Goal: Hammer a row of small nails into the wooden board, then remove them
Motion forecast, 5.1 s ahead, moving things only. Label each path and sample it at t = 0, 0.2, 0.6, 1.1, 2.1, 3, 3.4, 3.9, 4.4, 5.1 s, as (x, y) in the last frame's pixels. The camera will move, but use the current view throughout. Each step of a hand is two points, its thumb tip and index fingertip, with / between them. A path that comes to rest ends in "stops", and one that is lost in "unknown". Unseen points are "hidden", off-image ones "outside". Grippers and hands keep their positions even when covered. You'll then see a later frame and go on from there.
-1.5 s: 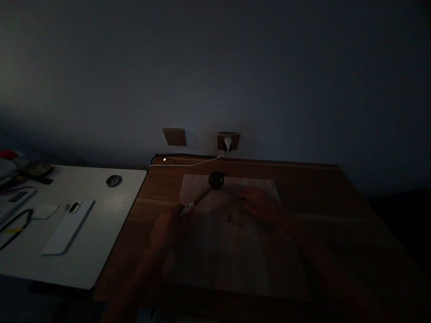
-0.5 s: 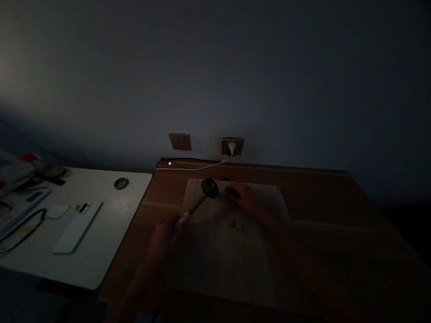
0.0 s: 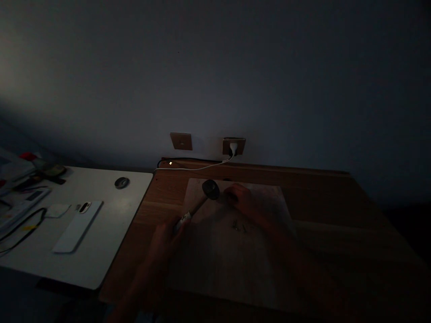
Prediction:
black-headed mallet with white grip: (193, 211) (195, 212) (207, 204) (205, 204) (199, 209) (216, 202) (213, 201) (205, 205) (205, 207) (219, 203)
left hand: (188, 221)/(185, 230) (189, 221)/(186, 230) (200, 214)/(195, 220) (198, 214)/(194, 219) (192, 221)/(190, 224) (209, 212)/(203, 218) (206, 212)/(201, 220) (198, 216)/(194, 223) (198, 218)/(195, 222) (213, 211)/(208, 219)
right hand: (228, 195)/(223, 196) (228, 195)/(222, 190) (236, 196)/(233, 187) (243, 233)/(237, 237) (237, 195)/(233, 195) (246, 201)/(243, 193) (239, 223)/(230, 222) (245, 213)/(236, 211) (245, 195)/(241, 194) (245, 197)/(243, 190)

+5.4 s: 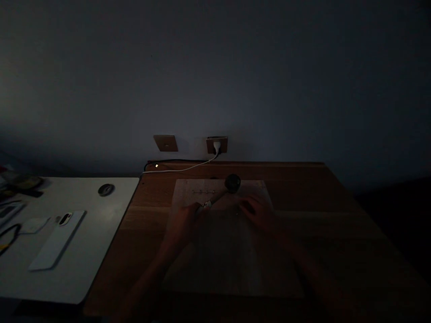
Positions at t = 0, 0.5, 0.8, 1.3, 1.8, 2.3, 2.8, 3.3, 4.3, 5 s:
black-headed mallet with white grip: (213, 200) (210, 202) (206, 202) (204, 203) (203, 204) (207, 203) (221, 200) (216, 199) (202, 203) (209, 204)
left hand: (206, 207)/(202, 215) (203, 211)/(199, 220) (200, 211)/(197, 220) (199, 213)/(195, 221) (199, 213)/(195, 222) (202, 212)/(198, 221) (214, 208)/(211, 214) (210, 207)/(206, 214) (197, 212)/(195, 220) (204, 212)/(200, 221)
right hand: (241, 204)/(236, 202) (240, 208)/(235, 209) (245, 193)/(237, 191) (244, 196)/(233, 185) (242, 193)/(235, 181) (240, 193)/(236, 183) (253, 197)/(251, 187) (227, 222)/(220, 225) (233, 211)/(227, 211) (254, 196)/(247, 192)

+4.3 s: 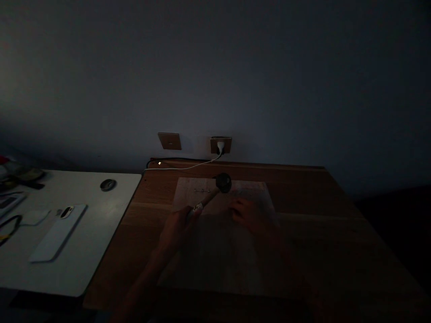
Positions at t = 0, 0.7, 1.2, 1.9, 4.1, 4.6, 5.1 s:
black-headed mallet with white grip: (205, 201) (211, 202) (214, 203) (233, 198) (238, 228) stops
square wooden board: (223, 231) (223, 231) (223, 231) (223, 231) (321, 230) (292, 224) (223, 225)
left hand: (199, 210)/(196, 218) (206, 211)/(201, 219) (207, 212)/(203, 220) (226, 207)/(221, 211) (268, 240)/(269, 223) (245, 233)/(252, 221) (171, 234)/(178, 223)
right hand: (235, 211)/(228, 211) (255, 197)/(248, 193) (254, 196)/(248, 192) (257, 199)/(260, 186) unknown

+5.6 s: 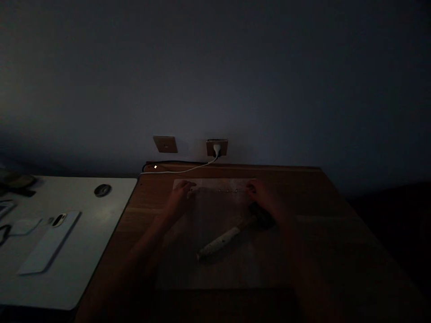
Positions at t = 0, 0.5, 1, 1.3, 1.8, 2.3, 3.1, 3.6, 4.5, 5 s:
square wooden board: (220, 231) (220, 231) (220, 231) (220, 231) (220, 231) (220, 231) (220, 231) (220, 231) (221, 229) (187, 230)
left hand: (192, 194)/(197, 188) (192, 191)/(198, 188) (199, 191)/(201, 194) (198, 180)/(198, 186) (202, 192)/(206, 194) (202, 182)/(202, 187) (213, 187)/(212, 190) (213, 198)/(219, 198) (163, 228)/(164, 222) (139, 235)/(138, 227)
right hand: (248, 190)/(246, 191) (239, 191)/(236, 193) (241, 178)/(237, 179) (228, 186)/(229, 190) (229, 192)/(224, 193) (227, 178)/(227, 185) (224, 187)/(222, 188) (214, 203)/(205, 192) unknown

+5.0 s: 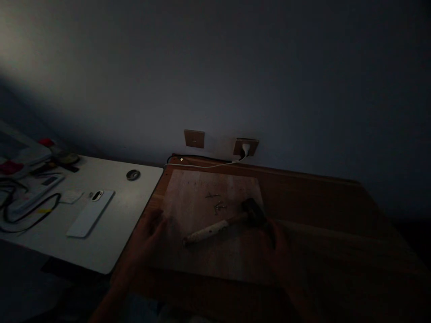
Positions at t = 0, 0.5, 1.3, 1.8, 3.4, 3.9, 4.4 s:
black-headed mallet with white grip: (224, 223) (224, 223) (224, 223) (260, 236) (290, 244) (292, 244) (292, 238)
square wooden board: (209, 223) (186, 217) (241, 229) stops
left hand: (166, 219)/(163, 212) (142, 208)/(137, 203) (190, 220)/(195, 216) (224, 227)/(229, 227) (259, 194)/(265, 194) (265, 195)/(271, 194) (267, 197)/(272, 196)
right hand: (263, 230)/(267, 219) (233, 229)/(235, 217) (302, 251)/(306, 245) (237, 240)/(235, 239) (288, 251)/(287, 242) (289, 250)/(288, 241) unknown

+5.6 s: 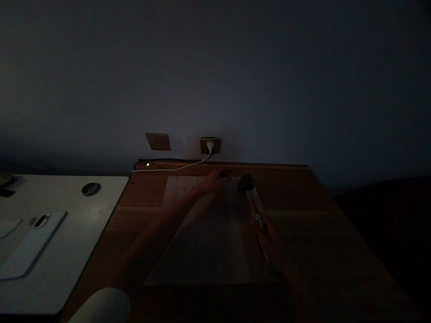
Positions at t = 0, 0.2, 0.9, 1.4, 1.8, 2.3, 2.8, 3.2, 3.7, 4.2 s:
black-headed mallet with white grip: (256, 216) (260, 219) (266, 227) (257, 219) (249, 213) (243, 215) (247, 222) (252, 227) (255, 227) (251, 226)
left hand: (228, 182)/(232, 176) (216, 195)/(220, 190) (227, 188)/(232, 186) (226, 191)/(231, 189) (227, 192)/(232, 180) (220, 192)/(224, 184) (208, 204)/(211, 205) (213, 196)/(217, 196) (218, 190)/(224, 189) (218, 191)/(221, 190)
right hand: (251, 220)/(250, 220) (252, 223)/(252, 224) (259, 229)/(259, 233) (250, 222)/(248, 221) (244, 216)/(242, 215) (239, 219)/(239, 217) (242, 227)/(242, 223) (247, 232)/(246, 225) (249, 232)/(249, 226) (244, 230)/(245, 224)

